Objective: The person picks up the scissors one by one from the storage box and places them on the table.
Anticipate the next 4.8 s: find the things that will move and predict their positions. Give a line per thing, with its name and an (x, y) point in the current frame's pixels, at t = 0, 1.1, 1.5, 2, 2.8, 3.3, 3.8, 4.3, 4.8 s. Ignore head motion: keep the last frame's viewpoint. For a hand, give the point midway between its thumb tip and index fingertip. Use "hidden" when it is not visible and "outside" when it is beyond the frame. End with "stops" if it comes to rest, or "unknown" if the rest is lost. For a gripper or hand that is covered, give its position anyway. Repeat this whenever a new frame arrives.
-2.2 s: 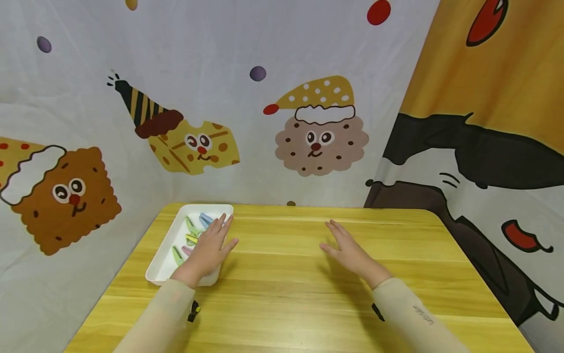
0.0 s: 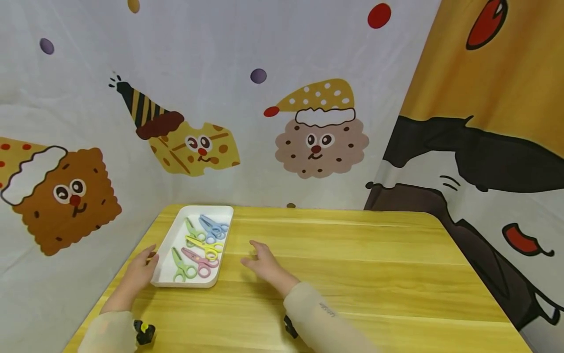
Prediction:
white plastic tray: (194, 245) (194, 245) (193, 246) (194, 246) (204, 245) (216, 245) (226, 246) (235, 246) (244, 247)
yellow scissors: (205, 247) (205, 247) (204, 246) (205, 245) (216, 245) (228, 245) (240, 246) (249, 247) (257, 248)
pink scissors: (201, 261) (201, 261) (200, 259) (199, 259) (211, 259) (225, 259) (236, 260) (244, 260) (252, 261)
left hand: (155, 251) (152, 256) (152, 256) (153, 257) (167, 257) (180, 258) (191, 258) (200, 258) (210, 258)
right hand: (246, 250) (222, 260) (221, 259) (221, 261) (235, 261) (247, 261) (258, 262) (267, 264) (277, 264)

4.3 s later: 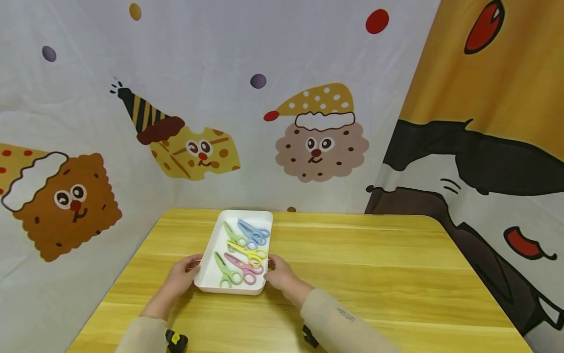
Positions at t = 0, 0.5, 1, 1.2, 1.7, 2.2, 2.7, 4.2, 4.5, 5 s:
white plastic tray: (235, 251) (245, 252) (255, 253) (258, 253) (268, 254) (278, 254) (289, 255) (304, 256) stops
yellow scissors: (248, 253) (258, 254) (266, 255) (270, 255) (280, 255) (288, 255) (299, 256) (313, 257) stops
pink scissors: (244, 267) (253, 268) (263, 269) (266, 269) (276, 270) (285, 270) (297, 272) (312, 273) stops
left hand: (201, 263) (211, 263) (221, 264) (225, 264) (235, 264) (245, 264) (257, 266) (272, 268) (272, 268) (273, 263)
right hand: (267, 268) (277, 269) (288, 271) (291, 272) (301, 271) (310, 273) (324, 273) (339, 274) stops

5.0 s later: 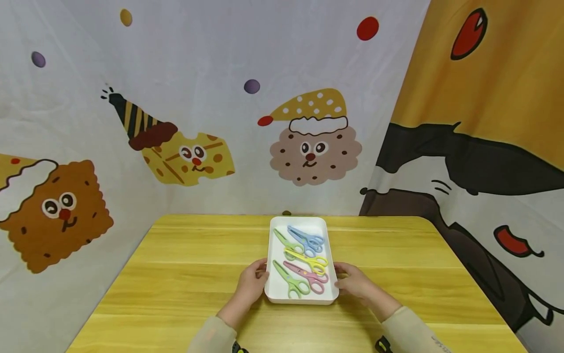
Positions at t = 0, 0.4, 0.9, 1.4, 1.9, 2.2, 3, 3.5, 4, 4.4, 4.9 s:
yellow scissors: (309, 261) (306, 260) (306, 260) (306, 260) (306, 260) (301, 258) (302, 264) (302, 268) (303, 256) (303, 249) (312, 243)
right hand: (336, 277) (333, 264) (319, 256) (305, 259) (302, 262) (306, 268) (304, 272) (307, 275) (307, 265) (308, 258) (315, 251)

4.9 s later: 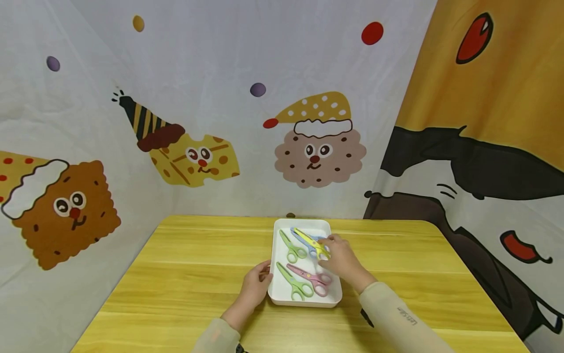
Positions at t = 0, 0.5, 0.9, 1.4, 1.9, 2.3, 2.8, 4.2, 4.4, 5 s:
yellow scissors: (316, 245) (324, 242) (331, 239) (339, 238) (348, 240) (350, 242) (351, 245) stops
right hand: (319, 253) (326, 248) (333, 245) (341, 246) (350, 248) (353, 250) (357, 254) (357, 258) stops

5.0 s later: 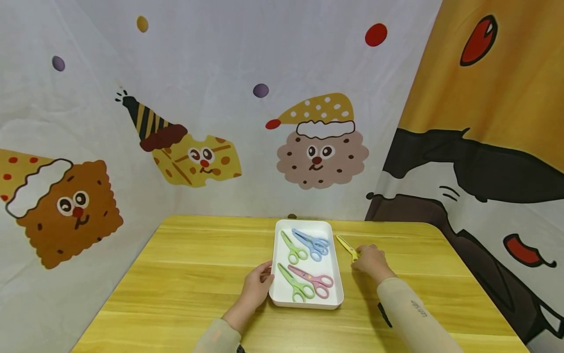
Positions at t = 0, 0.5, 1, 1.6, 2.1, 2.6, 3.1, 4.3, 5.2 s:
right hand: (358, 260) (357, 260) (351, 253) (329, 253) (319, 261) (310, 270) (308, 279) (319, 290) (318, 285)

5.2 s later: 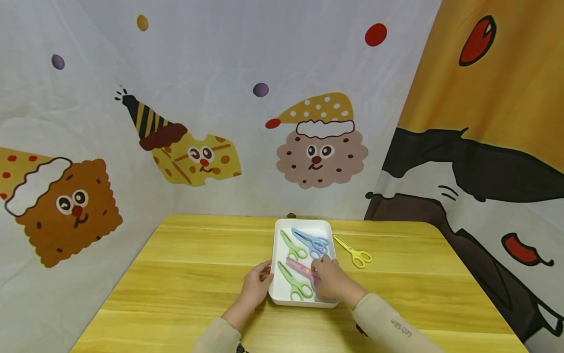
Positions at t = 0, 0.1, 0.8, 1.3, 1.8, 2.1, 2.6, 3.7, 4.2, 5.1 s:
pink scissors: (308, 273) (307, 270) (312, 255) (317, 248) (323, 246) (327, 245) (336, 243) (354, 245) (360, 246) (371, 245)
right hand: (317, 284) (316, 280) (317, 267) (320, 261) (326, 259) (331, 258) (341, 256) (359, 256) (365, 257) (377, 254)

